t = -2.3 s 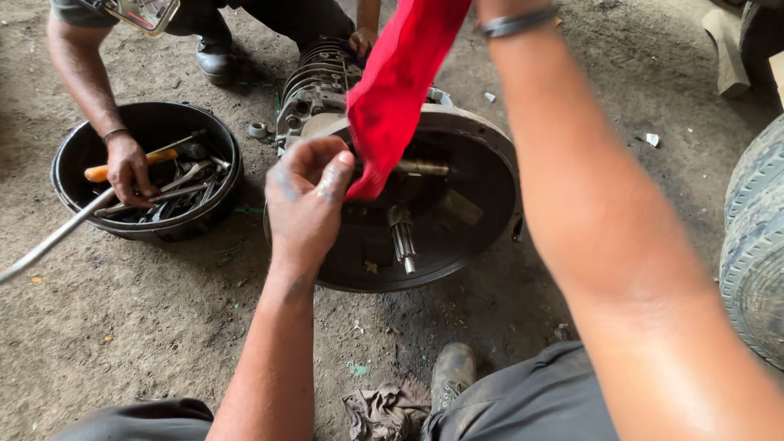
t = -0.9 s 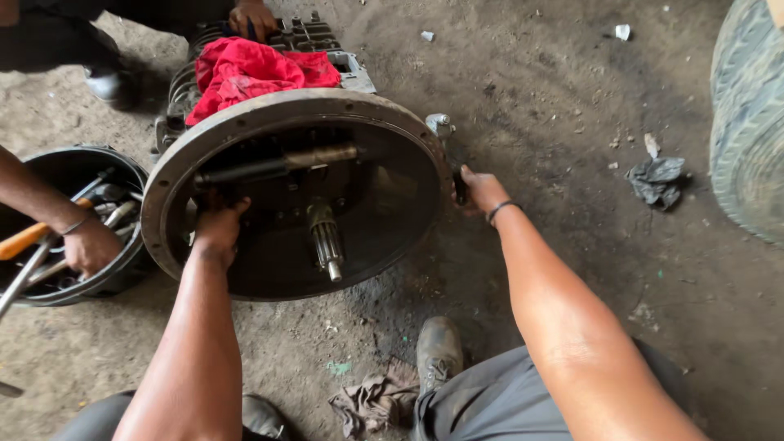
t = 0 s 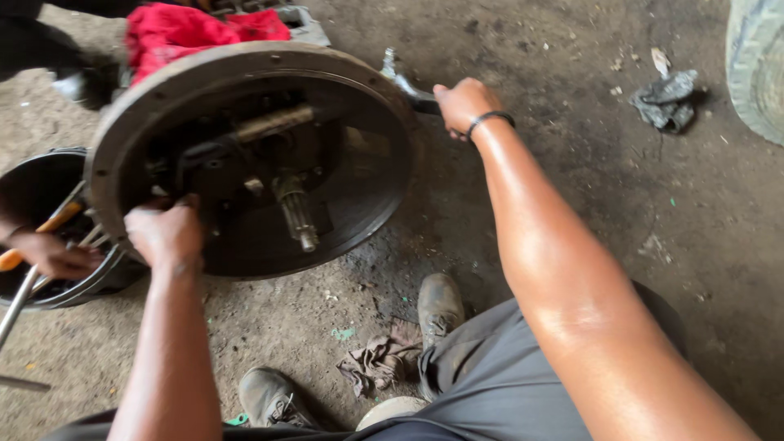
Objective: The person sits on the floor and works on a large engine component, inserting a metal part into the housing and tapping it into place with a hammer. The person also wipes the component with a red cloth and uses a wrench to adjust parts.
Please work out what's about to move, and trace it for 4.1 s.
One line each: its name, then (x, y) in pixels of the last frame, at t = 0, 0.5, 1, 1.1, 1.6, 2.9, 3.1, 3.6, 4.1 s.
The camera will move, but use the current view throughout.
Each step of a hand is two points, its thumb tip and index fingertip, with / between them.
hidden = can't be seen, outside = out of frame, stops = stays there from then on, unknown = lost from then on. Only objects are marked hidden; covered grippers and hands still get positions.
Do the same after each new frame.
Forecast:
metal clutch fork: (203, 153) (202, 153) (214, 149) (215, 149) (214, 144) (236, 146) stops
left hand: (194, 195)/(177, 203) (189, 195)/(179, 197) (201, 194)/(198, 201) (202, 193)/(196, 200) (196, 189)/(193, 197) (196, 148)/(215, 176) (196, 148)/(214, 177) (202, 153)/(214, 181) (201, 148)/(213, 173)
right hand: (436, 83)/(450, 126) (433, 83)/(445, 124) (431, 84)/(442, 123) (431, 84)/(442, 123) (430, 81)/(444, 124) (435, 94)/(436, 126) (433, 101)/(439, 137) stops

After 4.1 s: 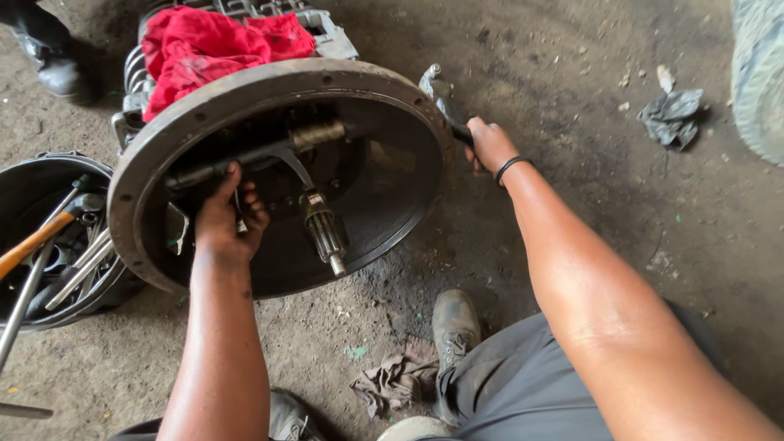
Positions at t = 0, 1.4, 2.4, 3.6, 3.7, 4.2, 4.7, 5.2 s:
hammer with orange handle: (44, 233) (44, 233) (101, 230) outside (82, 328) (232, 295) (248, 267) (257, 258)
metal clutch lever with shaft: (456, 126) (489, 141) (504, 168) (467, 110) (463, 107) (474, 134) (472, 140) (473, 146)
metal clutch fork: (266, 156) (291, 150) hidden (280, 167) (276, 168) (272, 156) (264, 167) (264, 167)
left hand: (232, 162)/(243, 187) (212, 335)/(206, 350) (117, 276)/(98, 272) (76, 338)/(92, 330) (163, 344)/(174, 338) (273, 300)/(268, 307) (277, 261)/(277, 273) (286, 244)/(289, 257)
right hand: (473, 120)/(470, 152) (487, 113)/(497, 140) (491, 114)/(482, 123) (473, 95)/(487, 128) (472, 98)/(484, 128) (466, 115)/(471, 136) (465, 119)/(467, 141) (463, 122)/(465, 143)

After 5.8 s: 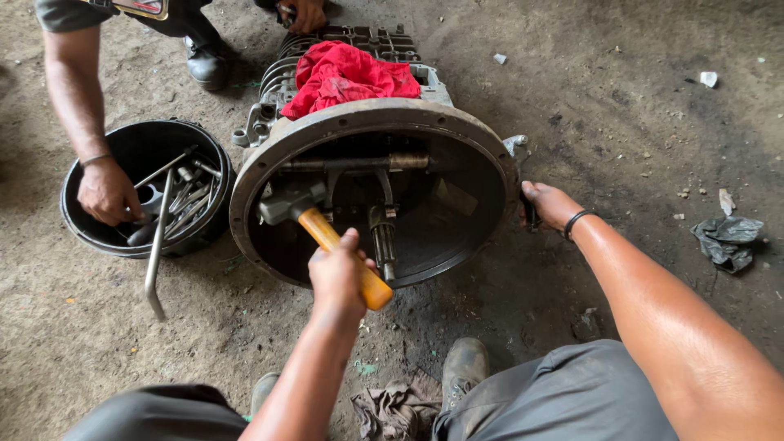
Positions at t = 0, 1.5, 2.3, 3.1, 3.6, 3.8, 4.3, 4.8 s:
hammer with orange handle: (323, 235) (313, 249) (309, 248) (305, 252) (302, 254) (317, 244) (308, 240) (311, 250)
metal clutch lever with shaft: (526, 198) (550, 147) (552, 149) (553, 152) (561, 153) stops
metal clutch fork: (359, 168) (360, 162) (376, 164) stops
left hand: (352, 234)/(349, 246) (345, 247)/(343, 256) (348, 246)/(345, 249) (342, 258)/(342, 260) (339, 263)/(334, 265) (353, 254)/(350, 256) (347, 247)/(342, 250) (351, 256)/(345, 257)
right hand: (524, 182)/(519, 202) (588, 128)/(583, 142) (591, 135)/(585, 139) (594, 143)/(588, 145) (600, 148)/(594, 148) (600, 148)/(592, 150) stops

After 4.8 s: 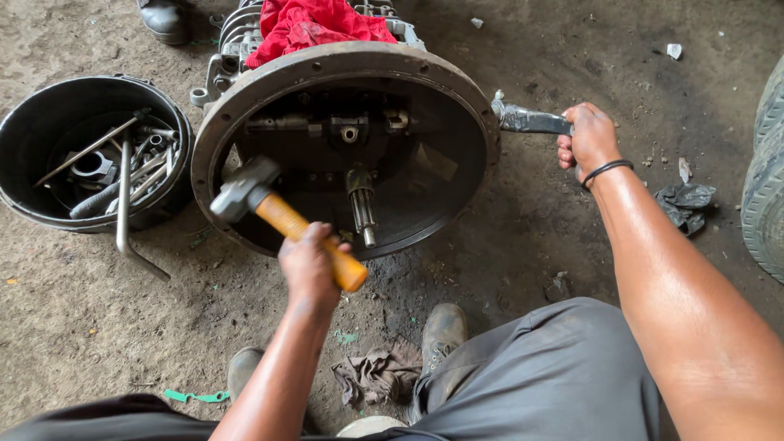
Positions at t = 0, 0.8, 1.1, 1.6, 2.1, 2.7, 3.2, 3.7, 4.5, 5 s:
hammer with orange handle: (284, 220) (291, 227) (308, 207) (309, 212) (293, 216) (302, 203) (290, 229) (278, 234) (303, 201) (303, 203)
metal clutch lever with shaft: (534, 121) (531, 122) (533, 121) (527, 122) (531, 126) (535, 120) (516, 130) (524, 115) (530, 122) (522, 117)
left hand: (327, 225)/(321, 227) (325, 240)/(321, 241) (332, 229)/(331, 233) (337, 233)/(335, 235) (330, 226)/(327, 228) (330, 227)/(326, 228) (313, 247)/(308, 249) (314, 246)/(307, 246) (327, 223)/(326, 226) (331, 224)/(328, 226)
right hand: (569, 114)/(566, 117) (569, 117)/(564, 118) (569, 115)/(566, 116) (570, 116)/(565, 118) (572, 117)/(567, 119) (569, 126)/(564, 124) (544, 143)/(543, 142) (556, 109)/(558, 113) (558, 128)/(563, 127) (552, 128)/(558, 126)

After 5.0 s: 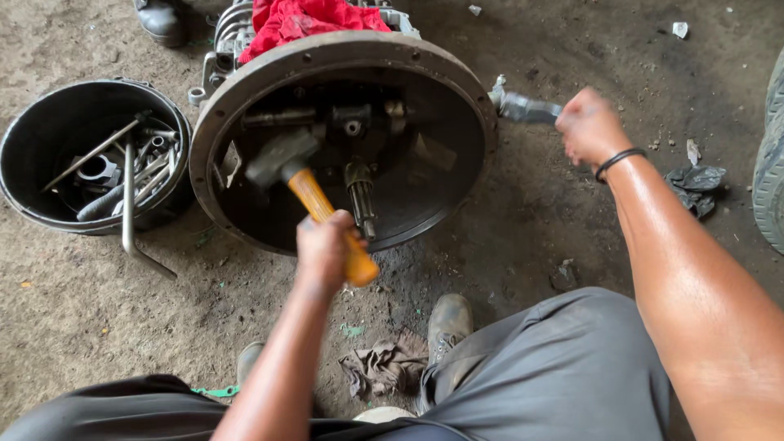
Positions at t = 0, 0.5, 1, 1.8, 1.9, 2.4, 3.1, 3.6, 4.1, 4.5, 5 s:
hammer with orange handle: (311, 196) (294, 206) (273, 228) (319, 215) (307, 226) (266, 228) (275, 201) (290, 194) (323, 187) (310, 213) (301, 221)
metal clutch lever with shaft: (530, 109) (532, 112) (532, 114) (531, 117) (525, 124) (523, 126) (523, 133) (520, 133) (519, 139) (516, 136) (518, 132)
left hand: (340, 217)/(337, 219) (333, 218)/(330, 220) (316, 219)/(313, 223) (343, 242)/(338, 242) (336, 246)/(330, 246) (307, 233)/(301, 236) (314, 211)/(310, 212) (321, 214)/(317, 214) (348, 216)/(343, 217) (341, 234)/(335, 233) (327, 233)/(323, 235)
right hand: (561, 120)/(567, 118) (562, 119)/(569, 117) (560, 125)/(567, 122) (557, 133)/(563, 129) (551, 144)/(557, 141) (536, 167)/(542, 163) (530, 179)/(535, 178) (530, 179)/(533, 178) (529, 183)/(533, 180) (524, 181)/(525, 181) (518, 171)/(526, 170)

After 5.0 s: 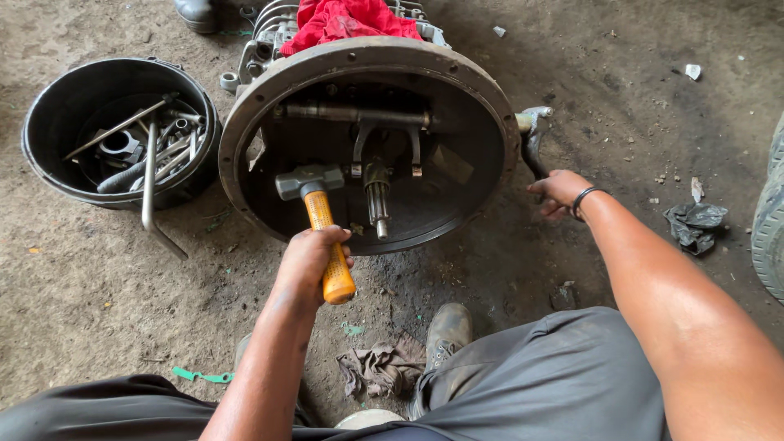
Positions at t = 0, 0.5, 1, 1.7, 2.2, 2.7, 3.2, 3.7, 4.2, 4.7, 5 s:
hammer with orange handle: (320, 218) (309, 202) (261, 233) (259, 227) (300, 219) (327, 201) (232, 254) (290, 220) (332, 193) (218, 236) (322, 208)
left hand: (345, 231)/(340, 233) (339, 222)/(334, 222) (301, 238)/(297, 240) (295, 240)/(293, 240) (330, 235)/(325, 235) (346, 218)/(339, 220) (284, 238)/(284, 242) (322, 235)/(322, 236) (353, 205)/(351, 208) (285, 213)/(283, 221) (347, 214)/(346, 213)
right hand: (531, 188)/(538, 188) (546, 190)/(554, 194) (544, 191)/(551, 195) (544, 193)/(550, 196) (541, 188)/(550, 189) stops

